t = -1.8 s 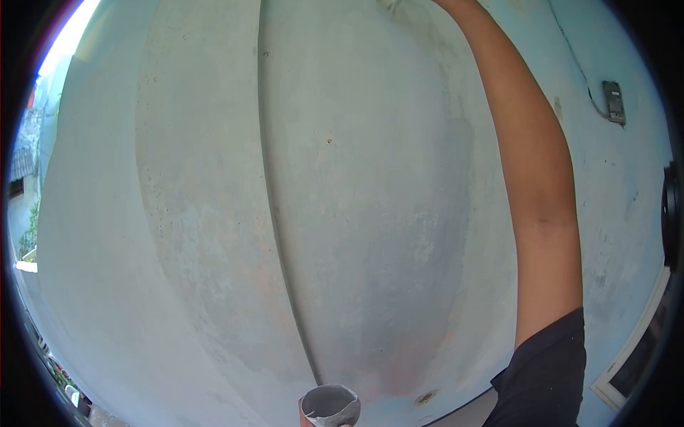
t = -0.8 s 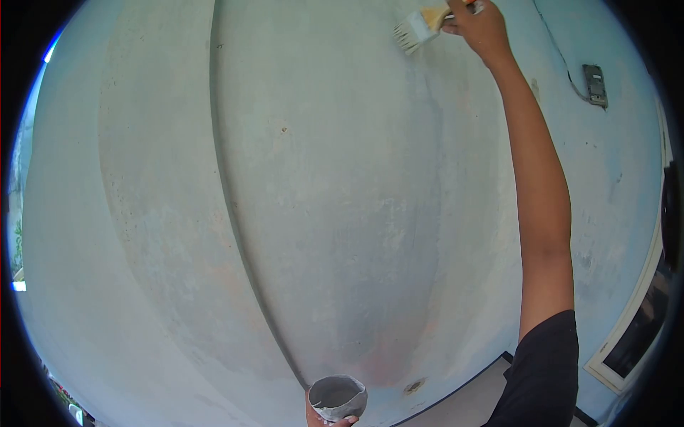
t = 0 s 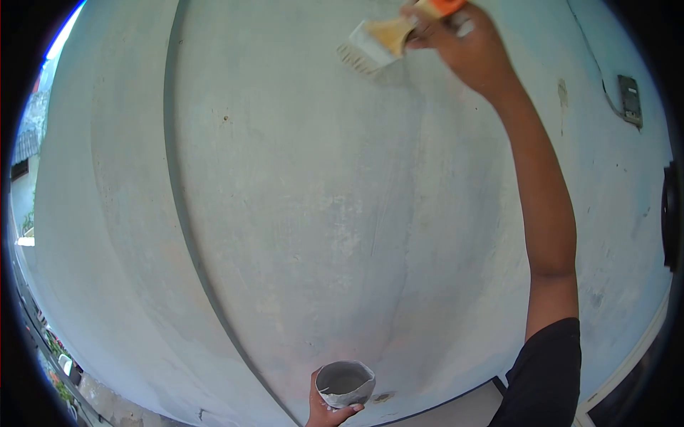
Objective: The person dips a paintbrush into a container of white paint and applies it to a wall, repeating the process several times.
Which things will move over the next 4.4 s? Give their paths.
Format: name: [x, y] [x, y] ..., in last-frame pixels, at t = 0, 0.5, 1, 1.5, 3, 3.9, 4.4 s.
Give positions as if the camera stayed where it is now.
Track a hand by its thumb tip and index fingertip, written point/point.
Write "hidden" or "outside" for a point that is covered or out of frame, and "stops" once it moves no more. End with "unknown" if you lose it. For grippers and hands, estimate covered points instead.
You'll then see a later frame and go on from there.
wooden paintbrush with orange tip: [391, 35] [392, 55] [401, 30] [362, 84] hidden hidden [436, 132]
paint-covered plastic cup: [345, 384] [368, 384] [369, 385] [358, 395] [328, 396] [379, 373] [370, 380]
left hand: [359, 402]/[332, 368] [387, 400]/[351, 372] [390, 401]/[354, 371] [375, 413]/[343, 381] [346, 414]/[318, 383] [395, 390]/[363, 363] [387, 397]/[353, 366]
right hand: [404, 25]/[409, 28] [412, 29]/[407, 21] [406, 46]/[402, 33] [366, 68]/[370, 57] outside [457, 5]/outside [462, 122]/[456, 117]

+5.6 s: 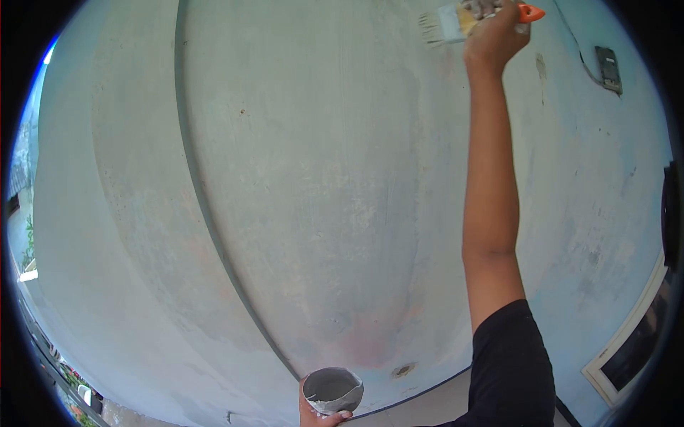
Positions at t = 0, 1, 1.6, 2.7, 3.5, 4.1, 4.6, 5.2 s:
wooden paintbrush with orange tip: [467, 20] [413, 40] outside hidden hidden hidden hidden hidden
paint-covered plastic cup: [332, 391] [302, 393] [346, 411] hidden hidden hidden hidden hidden
left hand: [349, 410]/[325, 381] [319, 415]/[304, 387] outside/[338, 395] unknown
right hand: outside/[487, 4] [456, 5]/[450, 24] outside unknown

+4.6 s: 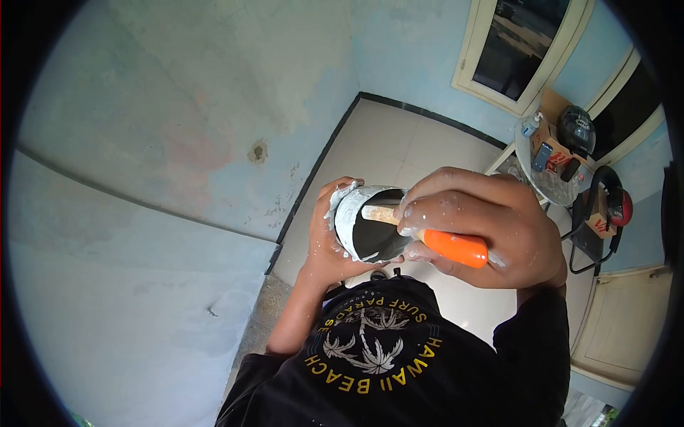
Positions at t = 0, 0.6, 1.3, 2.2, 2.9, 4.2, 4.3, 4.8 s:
wooden paintbrush with orange tip: [401, 219] [400, 230] [385, 238] [442, 198] [419, 170] [324, 114] [299, 106] [205, 0]
paint-covered plastic cup: [370, 223] [362, 221] [350, 220] [364, 201] [357, 180] [229, 189] [207, 186] [167, 147]
left hand: [396, 263]/[348, 183] [398, 264]/[357, 191] [386, 262]/[344, 191] [392, 253]/[330, 166] [383, 219]/[339, 152] [246, 200]/[219, 186] [223, 194]/[201, 185] [176, 147]/[158, 148]
right hand: [422, 260]/[409, 227] [404, 249]/[384, 218] [387, 266]/[371, 232] [465, 246]/[468, 194] [450, 216]/[444, 198] [357, 117]/[340, 119] [334, 107]/[317, 110] outside

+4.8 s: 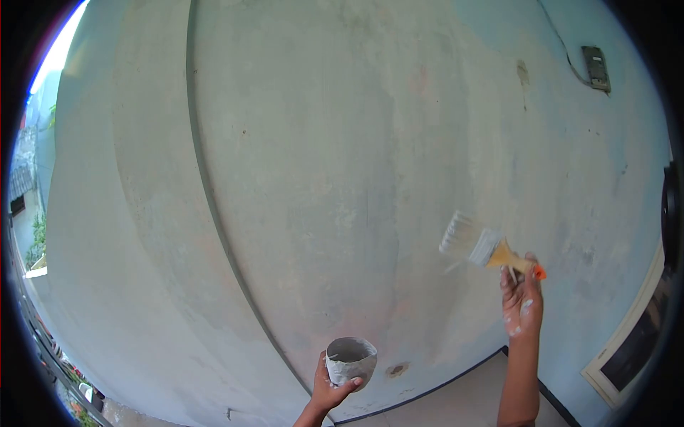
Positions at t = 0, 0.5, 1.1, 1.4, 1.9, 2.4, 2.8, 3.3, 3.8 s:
wooden paintbrush with orange tip: [496, 252] [448, 34] outside [360, 37] [367, 63] [375, 92] [367, 91] [358, 91] hidden
paint-covered plastic cup: [351, 362] [374, 338] [366, 332] [349, 338] [340, 337] [335, 343] [344, 337] [349, 328] [337, 335]
left hand: [361, 376]/[340, 348] [392, 345]/[355, 336] [388, 340]/[348, 331] [369, 348]/[332, 336] [364, 346]/[324, 334] [355, 353]/[317, 342] [365, 347]/[326, 333] [369, 339]/[331, 321] [360, 345]/[321, 330]
right hand: [531, 266]/[524, 252] [463, 40]/[457, 34] outside [363, 21]/[359, 19] outside [384, 73]/[376, 71] outside [368, 78]/[360, 79] outside

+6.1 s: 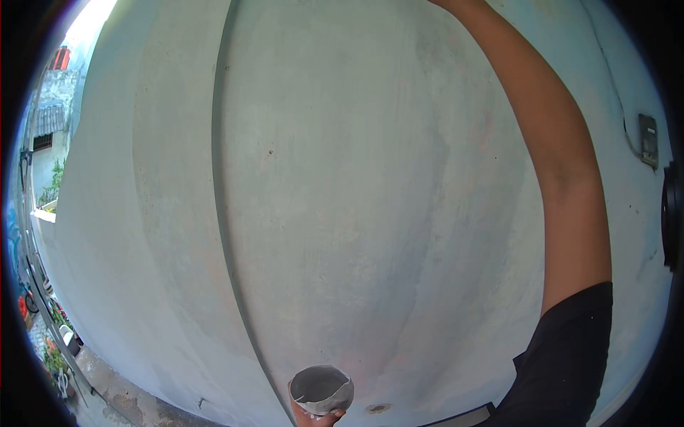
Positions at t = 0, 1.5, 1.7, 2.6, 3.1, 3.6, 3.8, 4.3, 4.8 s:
wooden paintbrush with orange tip: hidden [408, 160] [391, 346] [418, 363] [359, 377] [353, 379] [357, 383] [355, 426] outside
paint-covered plastic cup: [321, 390] [319, 420] outside outside outside outside outside outside outside
left hand: [338, 406]/[312, 384] outside/[312, 412] outside/[308, 421] outside outside outside outside outside outside
right hand: outside [415, 187]/[417, 180] [400, 354]/[399, 346] [419, 381]/[415, 380] [374, 387]/[368, 387] [369, 388]/[360, 387] [372, 393]/[363, 392] [382, 426]/[366, 414] outside/[358, 425]

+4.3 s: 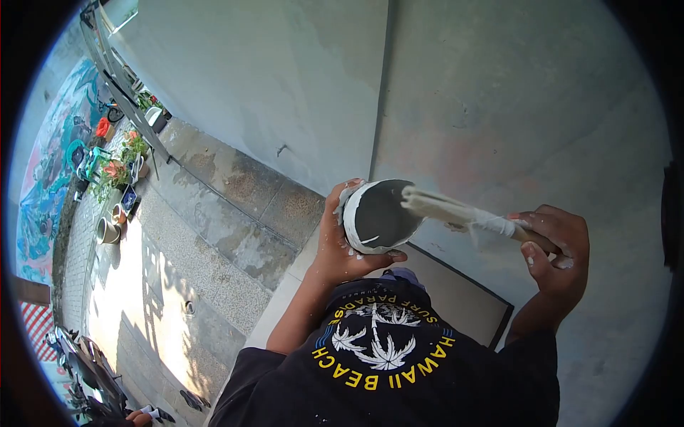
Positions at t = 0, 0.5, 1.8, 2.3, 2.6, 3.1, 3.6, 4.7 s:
wooden paintbrush with orange tip: [494, 223] [470, 229] [521, 205] [586, 223] [595, 191] hidden hidden hidden
paint-covered plastic cup: [381, 216] [391, 214] [437, 197] [474, 209] [459, 208] [368, 112] [330, 92] [323, 86]
left hand: [402, 262]/[358, 180] [412, 254]/[369, 181] [462, 224]/[413, 165] [492, 234]/[456, 191] [480, 230]/[440, 191] [389, 142]/[351, 96] [343, 113]/[319, 77] [332, 111]/[314, 72]
right hand: [528, 251]/[521, 214] [536, 254]/[520, 222] [542, 243]/[547, 217] [593, 251]/[600, 226] [603, 220]/[605, 205] unknown

